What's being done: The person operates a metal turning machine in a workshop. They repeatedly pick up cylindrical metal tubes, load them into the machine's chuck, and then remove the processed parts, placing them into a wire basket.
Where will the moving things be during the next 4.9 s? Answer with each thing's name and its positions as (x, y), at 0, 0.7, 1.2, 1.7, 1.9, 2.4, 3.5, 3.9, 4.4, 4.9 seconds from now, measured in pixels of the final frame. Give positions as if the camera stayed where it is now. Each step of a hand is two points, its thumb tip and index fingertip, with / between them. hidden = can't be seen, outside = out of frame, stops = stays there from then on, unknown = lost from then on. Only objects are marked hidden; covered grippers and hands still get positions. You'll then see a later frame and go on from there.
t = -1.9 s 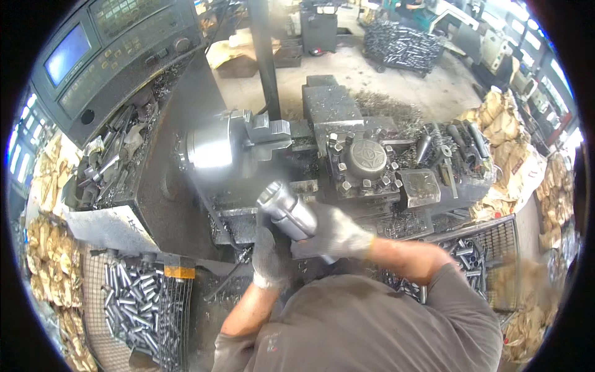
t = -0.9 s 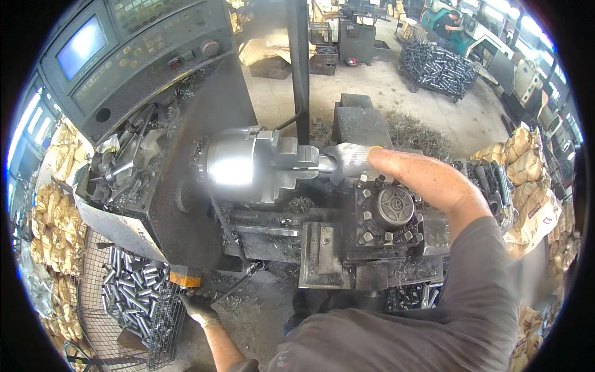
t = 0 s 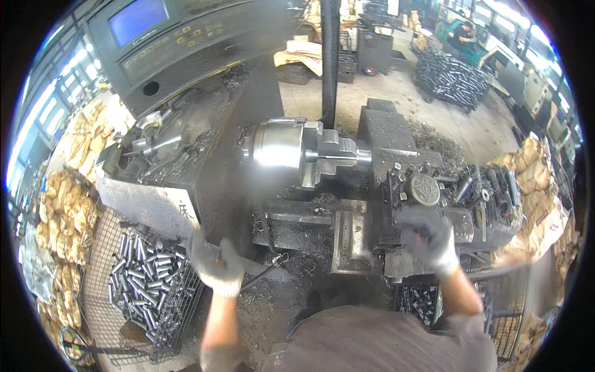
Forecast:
steel tube: hidden hidden hidden hidden hidden hidden (126, 290) (111, 307) outside outside
steel tube: hidden hidden hidden hidden hidden hidden hidden (115, 306) outside hidden
left hand: (218, 241)/(198, 230) (295, 196)/(287, 182) outside outside outside outside (107, 345)/(104, 344) (106, 341)/(102, 342) outside outside
right hand: (408, 233)/(402, 219) (351, 296)/(346, 286) (263, 371)/(258, 367) outside outside (183, 359)/(183, 357) (130, 296)/(130, 294) (117, 308)/(117, 309) outside unknown

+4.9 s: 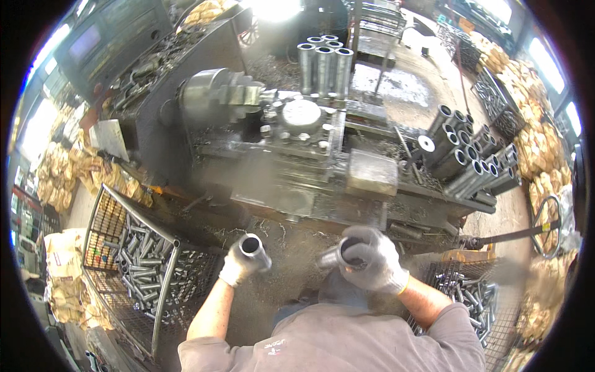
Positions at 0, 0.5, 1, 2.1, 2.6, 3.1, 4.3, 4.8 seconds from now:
steel tube: (254, 251) (253, 157) (251, 151) (251, 151) (251, 151) (251, 151) (242, 156) (205, 183)
steel tube: (340, 254) (291, 182) stops
steel tube: (264, 96) (264, 96) (264, 96) (269, 97) (277, 72) (228, 185) (346, 136) (346, 136)
split metal sleeve: (270, 96) (270, 96) (270, 96) (281, 103) (295, 76) (243, 198) (246, 188) (243, 181)
left hand: (266, 257)/(259, 246) (266, 172)/(264, 154) (214, 107)/(211, 79) (219, 91)/(216, 65) (232, 88)/(224, 65) (242, 188)/(248, 188) (238, 151)/(231, 135) (187, 161)/(214, 163)
right hand: (346, 266)/(349, 256) (297, 200)/(290, 182) (273, 123)/(268, 105) (285, 113)/(291, 115) (312, 83)/(311, 71) (246, 227)/(264, 216) (366, 185)/(379, 178) (243, 191)/(253, 188)

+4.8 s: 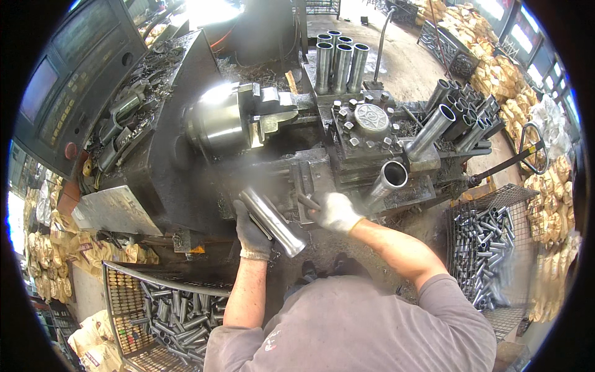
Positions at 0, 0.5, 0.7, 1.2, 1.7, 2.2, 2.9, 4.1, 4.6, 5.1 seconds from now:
steel tube: (272, 221) (266, 166) (294, 86) (294, 111) (288, 106) (294, 107) (294, 107) hidden hidden hidden
steel tube: (385, 184) (385, 184) (385, 184) (385, 184) (385, 184) (385, 184) (385, 184) outside outside outside
split metal sleeve: (308, 202) (283, 173) (303, 85) (302, 111) (298, 104) (304, 105) (304, 105) hidden hidden hidden
left hand: (231, 204)/(262, 195) (241, 176)/(261, 157) (258, 183)/(270, 177) (221, 253)/(227, 251) (184, 266)/(194, 269) (147, 243)/(130, 242) (190, 187)/(182, 176) outside (432, 363)/(430, 352) (460, 358)/(460, 354)
right hand: (309, 212)/(314, 205) (292, 202)/(284, 154) (325, 98)/(309, 71) (314, 125)/(316, 118) (304, 120)/(305, 109) (414, 109)/(413, 87) (464, 183)/(465, 175) outside outside outside

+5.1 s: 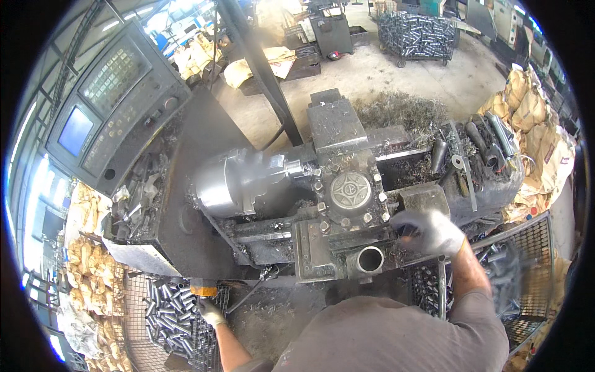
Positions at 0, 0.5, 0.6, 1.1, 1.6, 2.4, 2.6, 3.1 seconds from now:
steel tube: (288, 169) (291, 165) (294, 167) (302, 167) (296, 170) (310, 237) (307, 262) (369, 286)
split metal sleeve: (295, 168) (298, 165) (301, 166) (306, 166) (304, 169) (310, 233) (298, 245) (311, 252)
left hand: (201, 297)/(202, 296) (237, 174)/(219, 158) (238, 172)/(222, 155) (239, 171)/(223, 155) (244, 170)/(229, 153) (293, 239)/(281, 206) (302, 252)/(310, 243) (285, 253)/(298, 255)
right hand: (402, 241)/(396, 222) (315, 170)/(302, 156) (322, 175)/(312, 165) (340, 151)/(332, 140) (312, 184)/(315, 169) (303, 273)/(305, 248) (311, 272)/(310, 272) (376, 313)/(388, 296)

